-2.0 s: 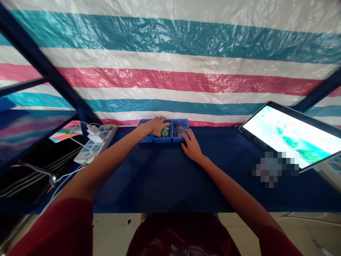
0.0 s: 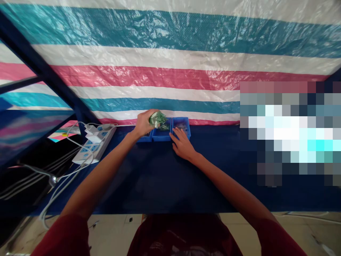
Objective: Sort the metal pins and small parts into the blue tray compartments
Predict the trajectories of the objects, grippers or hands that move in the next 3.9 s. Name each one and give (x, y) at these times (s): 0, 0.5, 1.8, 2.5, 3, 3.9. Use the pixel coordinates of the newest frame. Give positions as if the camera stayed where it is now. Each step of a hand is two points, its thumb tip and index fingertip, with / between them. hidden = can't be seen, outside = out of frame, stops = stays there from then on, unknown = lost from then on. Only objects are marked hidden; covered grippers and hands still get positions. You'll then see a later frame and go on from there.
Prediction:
bunch of green plastic bags: (159, 121) (168, 152) (167, 162) (169, 152) (168, 154) (163, 157)
left hand: (160, 123)/(160, 113) (169, 155)/(174, 140) (170, 175)/(178, 152) (169, 160)/(174, 146) (166, 155)/(172, 149) (165, 130)/(168, 119)
right hand: (174, 143)/(169, 134) (188, 140)/(185, 132) (186, 142)/(184, 133) stops

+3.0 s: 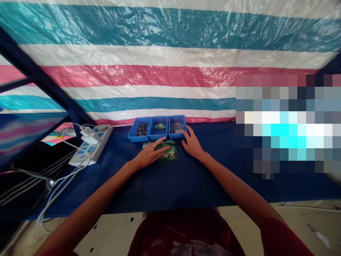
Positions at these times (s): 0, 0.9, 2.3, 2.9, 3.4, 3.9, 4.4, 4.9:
bunch of green plastic bags: (165, 152) (159, 155) (159, 155) (160, 154) (161, 155) stops
left hand: (163, 154)/(169, 147) (161, 129)/(165, 117) (157, 142)/(166, 137) (165, 174)/(170, 154) (162, 156)/(167, 144) (182, 132)/(184, 122) (177, 133)/(182, 128) (180, 132)/(181, 130)
right hand: (183, 140)/(180, 131) (183, 141)/(180, 131) (182, 140)/(180, 131) (183, 141)/(180, 132) (184, 140)/(182, 128) (190, 134)/(188, 127) (192, 136)/(187, 132) (191, 134)/(186, 133)

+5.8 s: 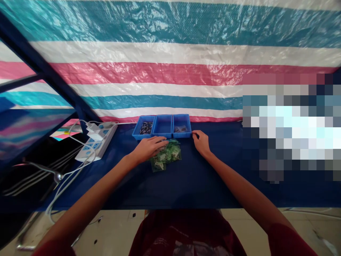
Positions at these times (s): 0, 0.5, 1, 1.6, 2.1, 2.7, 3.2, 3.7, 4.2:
small clear parts bag: (181, 129) (181, 129) (181, 129) (183, 128) (181, 122) hidden hidden hidden hidden
small clear parts bag: hidden hidden hidden hidden (182, 130) (182, 130) (181, 127) (170, 136) (170, 149)
left hand: (159, 147)/(167, 144) (168, 156)/(171, 139) (182, 130)/(182, 123) (179, 130)/(182, 130) (182, 124)/(177, 124) (182, 128)/(183, 125) (180, 130)/(180, 130) (175, 143)/(173, 139) (144, 123)/(142, 116)

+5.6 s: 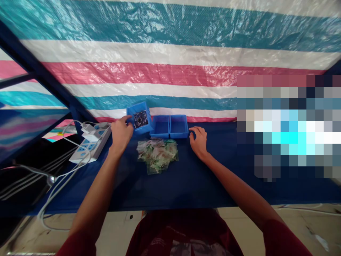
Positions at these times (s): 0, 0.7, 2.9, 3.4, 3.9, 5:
blue plastic tray: (140, 118) (168, 128) (167, 121) (137, 125) (144, 127) (142, 127)
heap of metal pins: (141, 119) (170, 129) (170, 153) stops
left hand: (130, 124)/(131, 116) (164, 149)/(161, 141) (159, 134)/(158, 129) (128, 123)/(127, 126) (142, 130)/(142, 126) (164, 142)/(170, 142)
right hand: (192, 133)/(188, 130) (179, 131)/(180, 121) (179, 132)/(183, 117) (187, 130)/(183, 128) (183, 139)/(181, 142) (183, 133)/(180, 135)

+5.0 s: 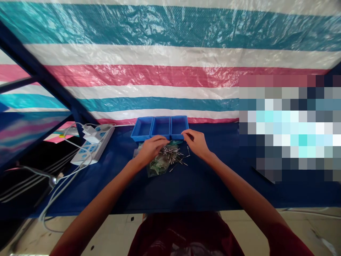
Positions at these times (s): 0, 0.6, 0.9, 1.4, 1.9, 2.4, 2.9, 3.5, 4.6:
left hand: (165, 144)/(171, 144) (168, 138)/(170, 134) (169, 135)/(168, 130) (169, 137)/(169, 135) (162, 135)/(163, 135) (165, 136)/(165, 135) (166, 137)/(165, 136) (165, 136)/(164, 136) (166, 136)/(165, 133)
right hand: (184, 134)/(181, 136) (174, 137)/(171, 136) (175, 134)/(172, 136) (177, 135)/(175, 137) (169, 130)/(169, 135) (172, 138)/(171, 139) stops

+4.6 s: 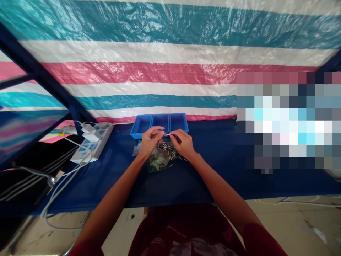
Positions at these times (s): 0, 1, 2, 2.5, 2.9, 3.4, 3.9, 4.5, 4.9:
left hand: (165, 132)/(164, 130) (163, 130)/(162, 134) (165, 133)/(163, 134) (163, 132)/(163, 137) (163, 131)/(164, 137) (164, 132)/(163, 133) (165, 133)/(164, 133) (165, 132)/(166, 130) (166, 134)/(164, 130)

